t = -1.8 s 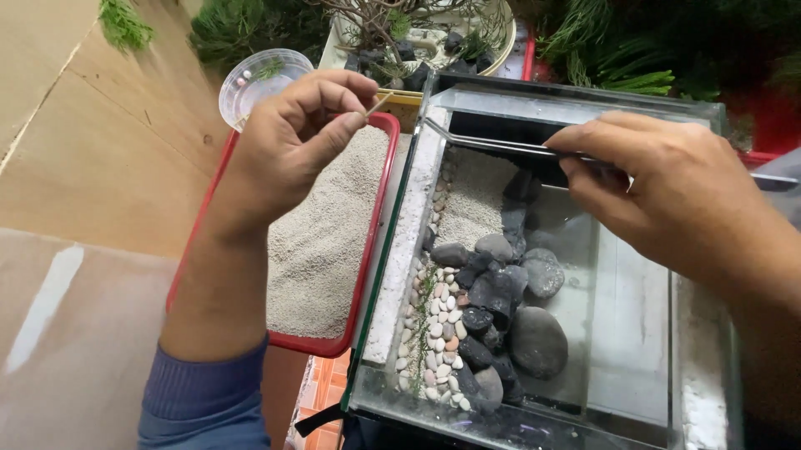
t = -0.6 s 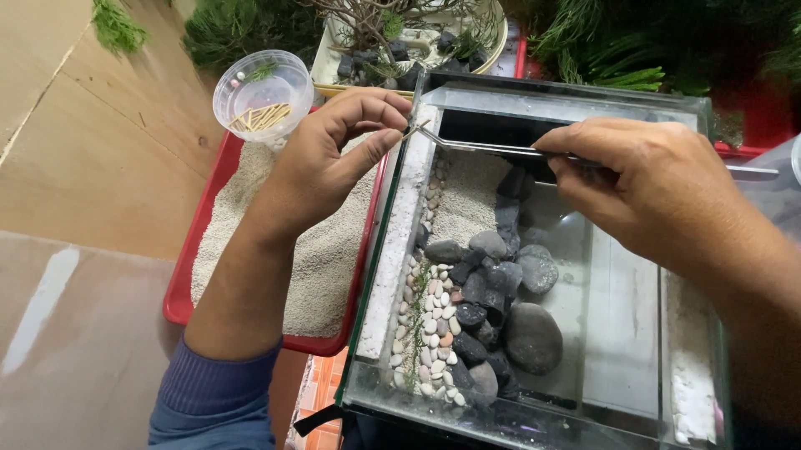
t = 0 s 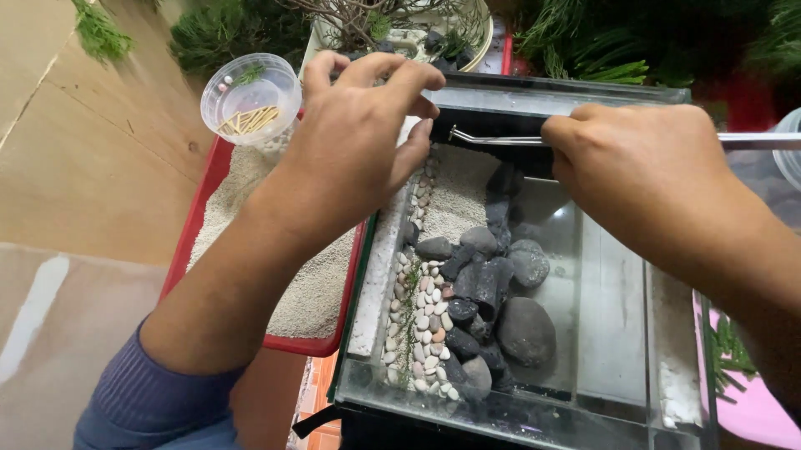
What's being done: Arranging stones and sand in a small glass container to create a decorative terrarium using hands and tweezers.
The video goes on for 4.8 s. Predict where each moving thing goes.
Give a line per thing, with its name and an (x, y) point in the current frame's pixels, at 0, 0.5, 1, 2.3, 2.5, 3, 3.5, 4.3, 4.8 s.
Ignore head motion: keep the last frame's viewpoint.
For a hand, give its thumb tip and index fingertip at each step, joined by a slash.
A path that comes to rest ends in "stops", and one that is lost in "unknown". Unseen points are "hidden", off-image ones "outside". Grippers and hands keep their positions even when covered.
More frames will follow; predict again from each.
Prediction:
long metal tweezers: (601, 141) (591, 134) (586, 136) (581, 136) stops
left hand: (430, 125)/(443, 86) (433, 144)/(440, 142) (447, 128)/(446, 134) (447, 134)/(443, 143) (440, 138)/(441, 141) (438, 144)/(432, 143) (440, 143)/(437, 143) (460, 122)/(459, 129) (451, 157)/(467, 145)
right hand: (568, 145)/(579, 162) (556, 151)/(541, 159) (557, 151)/(540, 160) (547, 154)/(532, 165) (553, 153)/(534, 165) (546, 156)/(528, 165) (543, 156)/(529, 165) stops

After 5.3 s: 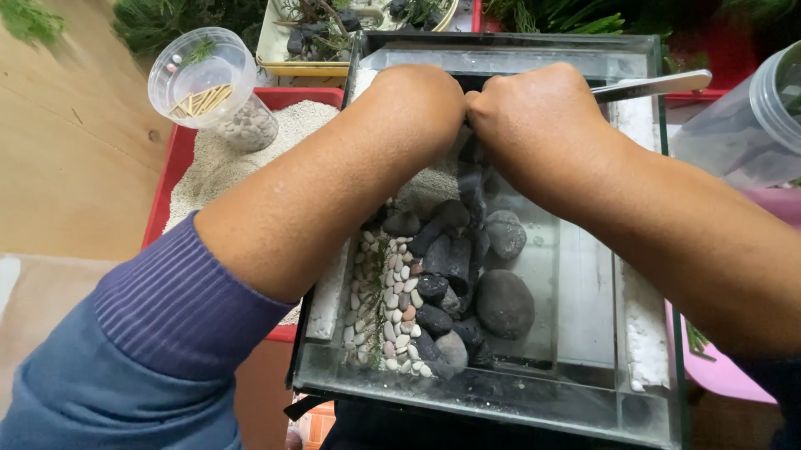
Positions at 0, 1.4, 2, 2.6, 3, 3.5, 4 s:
long metal tweezers: (551, 101) (551, 100) (550, 102) (551, 102) (568, 104) stops
right hand: (513, 124)/(496, 133) (515, 124)/(494, 131) (514, 127)/(498, 137) (515, 126)/(497, 133) (535, 134)/(514, 140) stops

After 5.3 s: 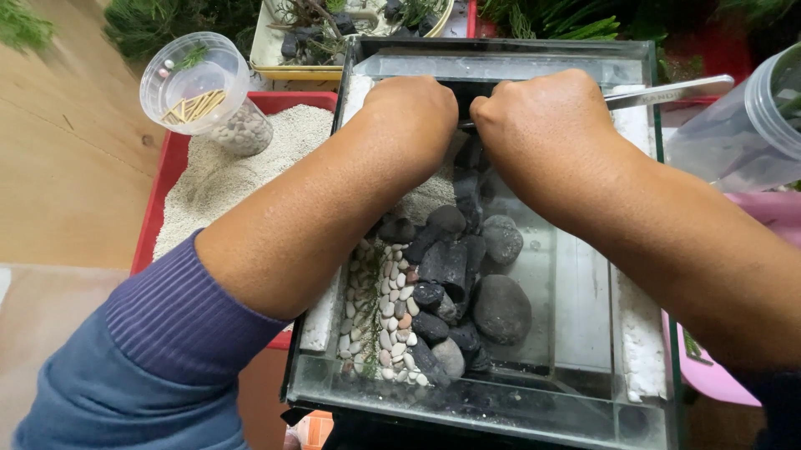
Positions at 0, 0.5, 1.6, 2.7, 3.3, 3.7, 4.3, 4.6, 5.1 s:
long metal tweezers: (566, 109) (554, 113) (584, 117) (586, 103) (588, 107) (588, 102) (581, 108) stops
left hand: (419, 139)/(431, 130) (372, 135)/(401, 139) (339, 208)/(357, 186) unknown
right hand: (533, 135)/(509, 144) (526, 138)/(506, 145) (564, 124)/(564, 139) (549, 109)/(563, 130) (565, 101)/(573, 129) (555, 104)/(570, 124) (551, 109)/(559, 124) (552, 116)/(551, 118) (556, 111)/(550, 117)

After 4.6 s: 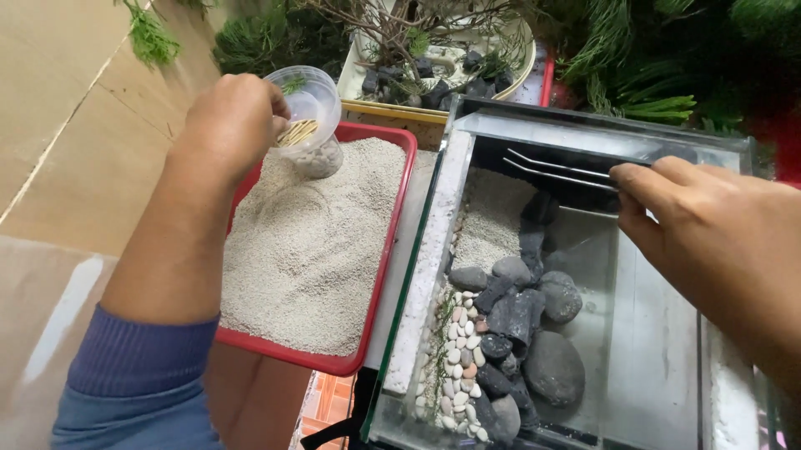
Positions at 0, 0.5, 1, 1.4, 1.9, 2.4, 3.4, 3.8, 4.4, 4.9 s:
left hand: (281, 127)/(284, 128) (284, 128)/(284, 138) (288, 125)/(288, 136) (281, 90)/(279, 89) (320, 92)/(318, 90) (286, 109)/(282, 111) (262, 103)/(279, 91) (282, 107)/(296, 106) (267, 106)/(291, 92) (270, 98)/(287, 76)
right hand: (635, 191)/(632, 193) (640, 187)/(632, 192) (642, 188)/(639, 198) (637, 189)/(641, 197) (631, 189)/(633, 185) (632, 186)/(629, 183) (634, 189)/(630, 183) (634, 185)/(630, 179) (636, 188)/(628, 174) (638, 187)/(632, 181)

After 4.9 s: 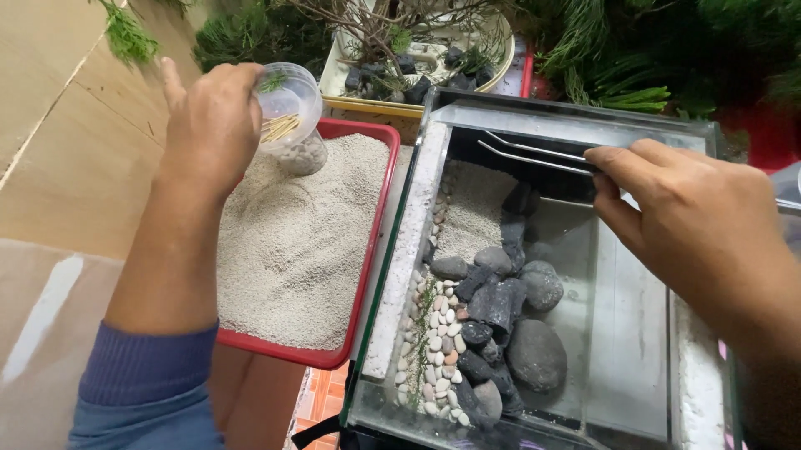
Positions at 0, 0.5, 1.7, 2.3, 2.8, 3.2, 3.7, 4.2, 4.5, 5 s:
long metal tweezers: (633, 174) (651, 170) (659, 169) (661, 171) (654, 169) (660, 167) (663, 164) (707, 159) (779, 191) outside
left hand: (247, 93)/(264, 71) (325, 274)/(331, 222) (361, 380)/(405, 340) (374, 375)/(406, 339) (204, 191)/(210, 190) (294, 191)/(300, 225) (359, 236)/(362, 252) (357, 288)/(365, 298) (377, 305)/(377, 309) (502, 299)/(498, 294)
right hand: (608, 174)/(602, 167) (609, 165)/(600, 156) (612, 162)/(602, 142) (612, 165)/(605, 145) (610, 170)/(597, 151) (619, 167)/(611, 139) (624, 162)/(619, 129) (664, 142)/(652, 121) (789, 209)/(779, 169) outside

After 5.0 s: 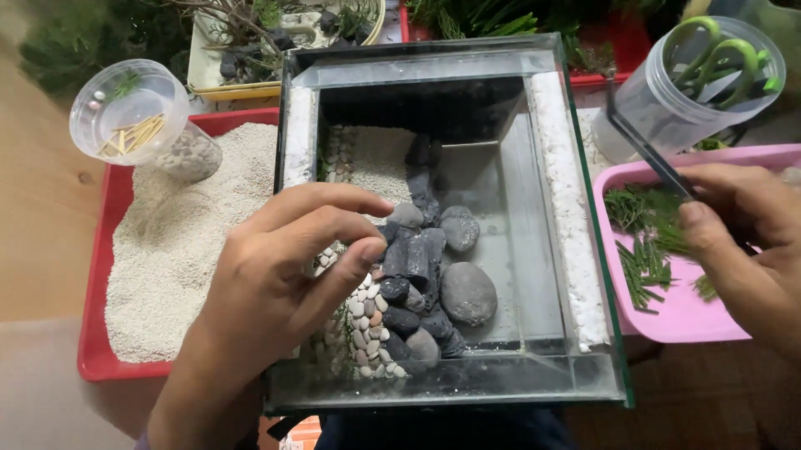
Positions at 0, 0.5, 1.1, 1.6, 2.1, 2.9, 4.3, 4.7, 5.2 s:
long metal tweezers: (686, 191) (720, 253) (758, 275) (715, 266) (721, 261) (760, 293) (732, 288) (748, 291) (686, 244)
small green plant clipping: hidden hidden hidden hidden hidden hidden hidden (655, 236) (577, 182)
left hand: (377, 245)/(380, 242) (380, 236)/(381, 237) (385, 235)/(383, 236) (296, 192)/(333, 198) (275, 198)/(304, 198) (338, 203)/(356, 214) (355, 216)/(367, 218) (354, 216)/(366, 211) (355, 218)/(366, 210)
right hand: (684, 207)/(668, 169) (728, 273)/(710, 233) (764, 289)/(754, 263) (719, 277)/(709, 248) (721, 271)/(714, 246) (751, 298)/(748, 276) (728, 291)/(727, 293) (755, 307)/(749, 285) (685, 262)/(681, 227)

